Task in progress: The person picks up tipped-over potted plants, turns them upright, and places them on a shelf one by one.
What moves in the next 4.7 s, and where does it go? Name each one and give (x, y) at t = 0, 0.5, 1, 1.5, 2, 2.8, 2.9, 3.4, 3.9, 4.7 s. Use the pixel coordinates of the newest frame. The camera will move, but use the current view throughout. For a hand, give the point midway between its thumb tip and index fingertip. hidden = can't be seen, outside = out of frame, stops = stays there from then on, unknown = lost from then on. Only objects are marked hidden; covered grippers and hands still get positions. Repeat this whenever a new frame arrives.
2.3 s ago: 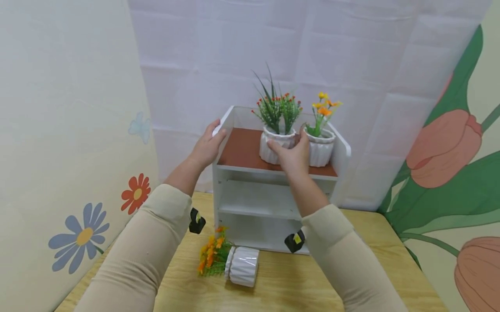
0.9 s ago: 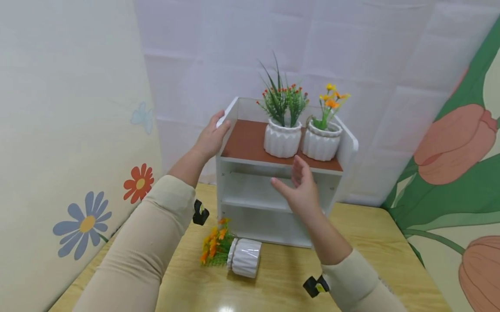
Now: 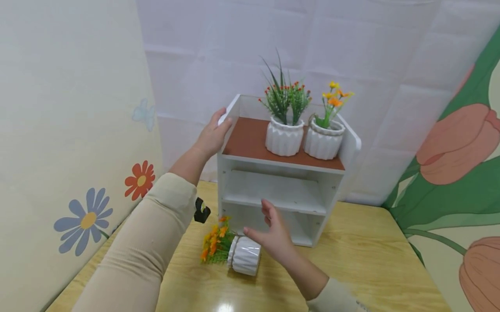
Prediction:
white ribbed pot with bushy yellow and orange flowers: (235, 252) (235, 252) (235, 252) (235, 250) (236, 251) (236, 249) (236, 249) (243, 248) (250, 246) (262, 246)
right hand: (244, 213) (235, 232) (228, 242) (226, 249) (226, 253) (230, 251) (230, 251) (236, 250) (244, 250) (257, 252)

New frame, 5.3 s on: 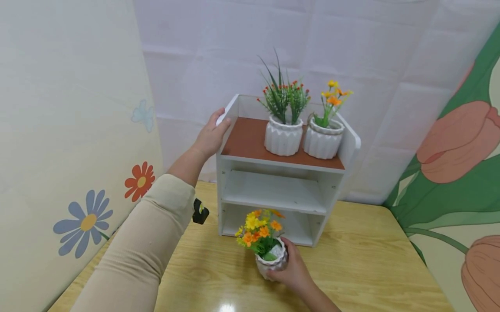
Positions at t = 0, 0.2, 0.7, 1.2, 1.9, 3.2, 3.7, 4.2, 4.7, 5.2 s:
white ribbed pot with bushy yellow and orange flowers: (269, 250) (271, 252) (275, 254) (275, 255) (275, 255) (272, 224) (266, 183) (252, 151) (247, 134) (246, 129)
right hand: (265, 256) (267, 256) (270, 257) (269, 259) (269, 260) (267, 225) (262, 186) (249, 152) (240, 134) (240, 130)

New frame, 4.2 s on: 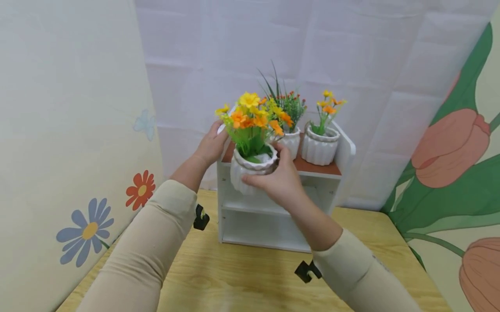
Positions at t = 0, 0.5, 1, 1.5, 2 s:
white ribbed pot with bushy yellow and orange flowers: (252, 157) (247, 141) (246, 137) stops
right hand: (249, 158) (241, 141) (240, 138) (240, 134) (241, 134)

